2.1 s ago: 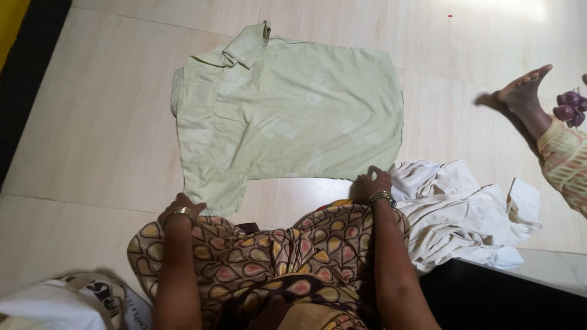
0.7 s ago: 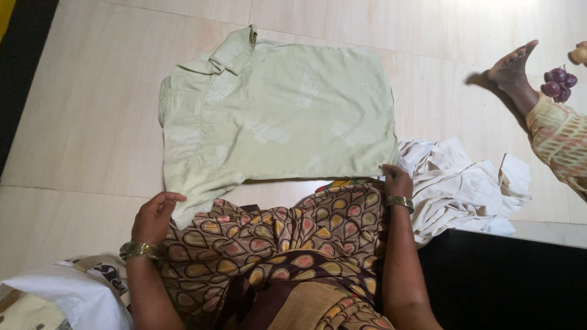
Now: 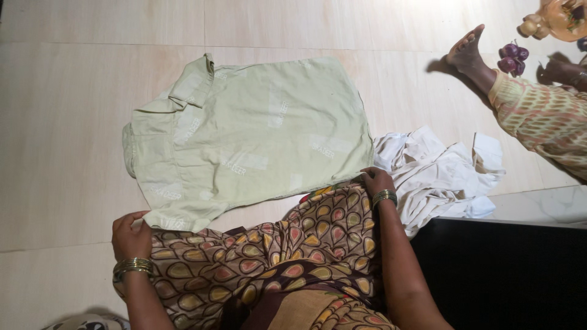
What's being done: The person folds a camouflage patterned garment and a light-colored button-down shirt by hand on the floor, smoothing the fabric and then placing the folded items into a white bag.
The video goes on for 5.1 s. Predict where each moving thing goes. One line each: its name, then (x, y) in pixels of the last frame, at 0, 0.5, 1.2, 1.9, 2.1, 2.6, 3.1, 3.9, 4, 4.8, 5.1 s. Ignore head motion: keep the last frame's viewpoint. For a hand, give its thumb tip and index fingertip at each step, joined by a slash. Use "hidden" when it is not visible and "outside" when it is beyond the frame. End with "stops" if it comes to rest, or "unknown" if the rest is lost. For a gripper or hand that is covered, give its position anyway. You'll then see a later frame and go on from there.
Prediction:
light green button-down shirt: (251, 138) (246, 127) (239, 127) (242, 126) (244, 125) (245, 127) (238, 126) (238, 119) (238, 119) (244, 124) (244, 124)
left hand: (145, 219)/(146, 212) (135, 184)/(139, 182) (146, 158)/(143, 156) (177, 149)/(166, 156) (181, 148)/(177, 153) (172, 173)/(159, 181) (213, 155)/(202, 137) (225, 160)/(216, 142) stops
right hand: (364, 174)/(364, 171) (359, 147)/(360, 148) (331, 124)/(338, 114) (287, 184)/(285, 173) (286, 183)/(281, 177) (285, 181)/(281, 176) (283, 179)/(279, 176) (225, 155)/(225, 136) (221, 159)/(223, 136) (331, 125)/(348, 112) (328, 123)/(345, 110)

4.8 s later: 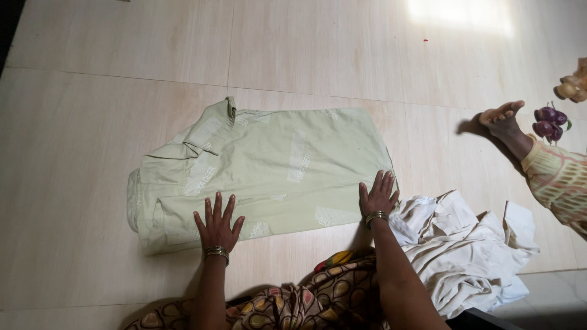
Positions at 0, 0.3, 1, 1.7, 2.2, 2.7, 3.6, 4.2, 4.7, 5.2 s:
light green button-down shirt: (266, 176) (265, 175) (264, 177) (263, 177) (261, 177) (261, 177) (259, 193) (265, 205) (260, 207) (267, 221)
left hand: (242, 218)/(232, 196) (242, 217)/(231, 196) (242, 219)/(230, 198) (241, 219)/(229, 197) (241, 219)/(228, 197) (240, 219)/(228, 197) (238, 236)/(224, 216) (229, 204)/(232, 157) (210, 192)/(205, 180) (209, 268)/(219, 256)
right hand: (362, 184)/(383, 171) (358, 180)/(379, 167) (278, 206)/(288, 180) (359, 185)/(379, 171) (358, 185)/(379, 172) (358, 186)/(378, 172) (351, 195)/(372, 176) (347, 149)/(343, 122) (354, 152)/(353, 152) (361, 209)/(359, 192)

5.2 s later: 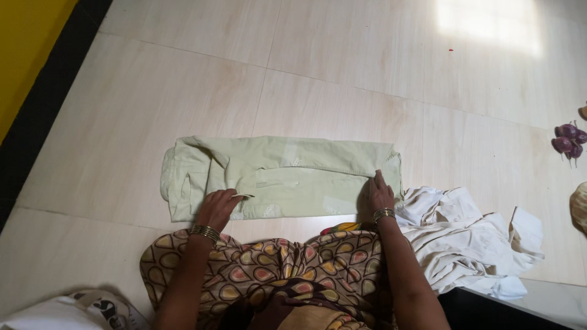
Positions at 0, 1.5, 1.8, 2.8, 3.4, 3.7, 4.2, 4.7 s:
left hand: (229, 203)/(240, 196) (202, 164)/(188, 169) (205, 183)/(191, 188) (235, 219)/(234, 183) (221, 194)/(226, 182) (208, 198)/(218, 189) (212, 202)/(220, 201) (213, 226)/(215, 223)
right hand: (371, 185)/(370, 171) (361, 188)/(372, 171) (360, 189)/(371, 171) (360, 191)/(369, 174) (377, 177)/(383, 160) (386, 166)/(389, 148) (378, 178)/(381, 163) (374, 191)/(383, 173)

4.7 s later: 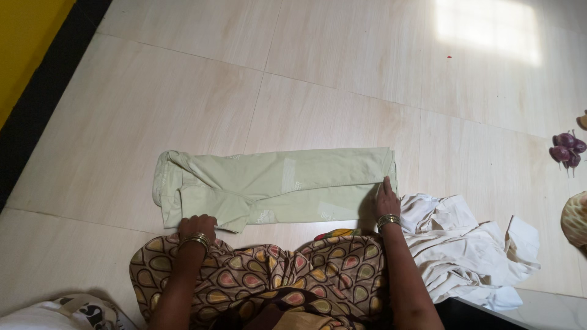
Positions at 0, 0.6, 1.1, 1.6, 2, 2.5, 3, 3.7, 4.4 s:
left hand: (209, 232)/(212, 228) (209, 168)/(188, 154) (197, 181)/(182, 180) (252, 188)/(243, 169) (260, 186)/(241, 166) (268, 189)/(250, 167) stops
right hand: (373, 197)/(382, 179) (362, 203)/(372, 186) (359, 200)/(365, 186) (362, 198)/(366, 184) (363, 187)/(374, 181) (382, 175)/(391, 174) (272, 175)/(286, 156) (313, 161)/(325, 144) (377, 158)/(393, 147)

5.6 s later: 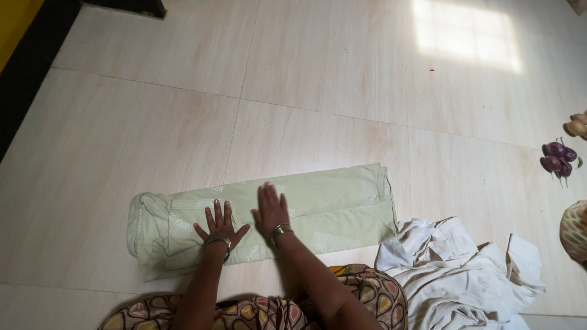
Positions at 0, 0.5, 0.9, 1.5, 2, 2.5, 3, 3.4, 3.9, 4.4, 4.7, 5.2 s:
light green button-down shirt: (263, 220) (261, 219) (258, 219) (254, 219) (244, 219) (239, 218) (245, 219) (246, 218) (244, 216) (224, 221) (224, 220) (227, 226)
right hand: (254, 211)/(263, 187) (358, 181)/(380, 169) (365, 220)/(387, 210) (370, 205)/(386, 196) (310, 238)/(320, 214) (312, 202)/(308, 185) (311, 195)/(328, 171) (299, 199)/(316, 175) (343, 211)/(346, 201) (269, 241)/(277, 209) (275, 228)/(276, 207) (307, 221)/(316, 210)

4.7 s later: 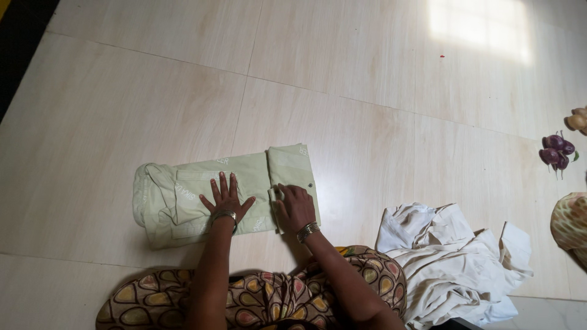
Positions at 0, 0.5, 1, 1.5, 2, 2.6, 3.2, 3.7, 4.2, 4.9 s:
light green button-down shirt: (227, 194) (229, 201) (272, 197) (275, 201) (298, 205) (287, 201) (290, 214) (290, 196) (286, 192) (280, 236)
left hand: (255, 199)/(232, 174) (256, 201)/(233, 177) (289, 186)/(289, 183) (298, 216)/(293, 198) (252, 219)/(249, 207) (273, 236)/(270, 227) (291, 210)/(285, 188) (288, 197)/(283, 175) (282, 193)/(279, 172) (275, 252)/(270, 223)
right hand: (278, 203)/(280, 182) (309, 199)/(317, 189) (304, 216)/(311, 188) (325, 202)/(344, 189) (340, 205)/(347, 194) (289, 234)/(286, 219) (287, 205)/(294, 184) (282, 194)/(290, 172) (275, 189)/(284, 167) (267, 246)/(276, 216)

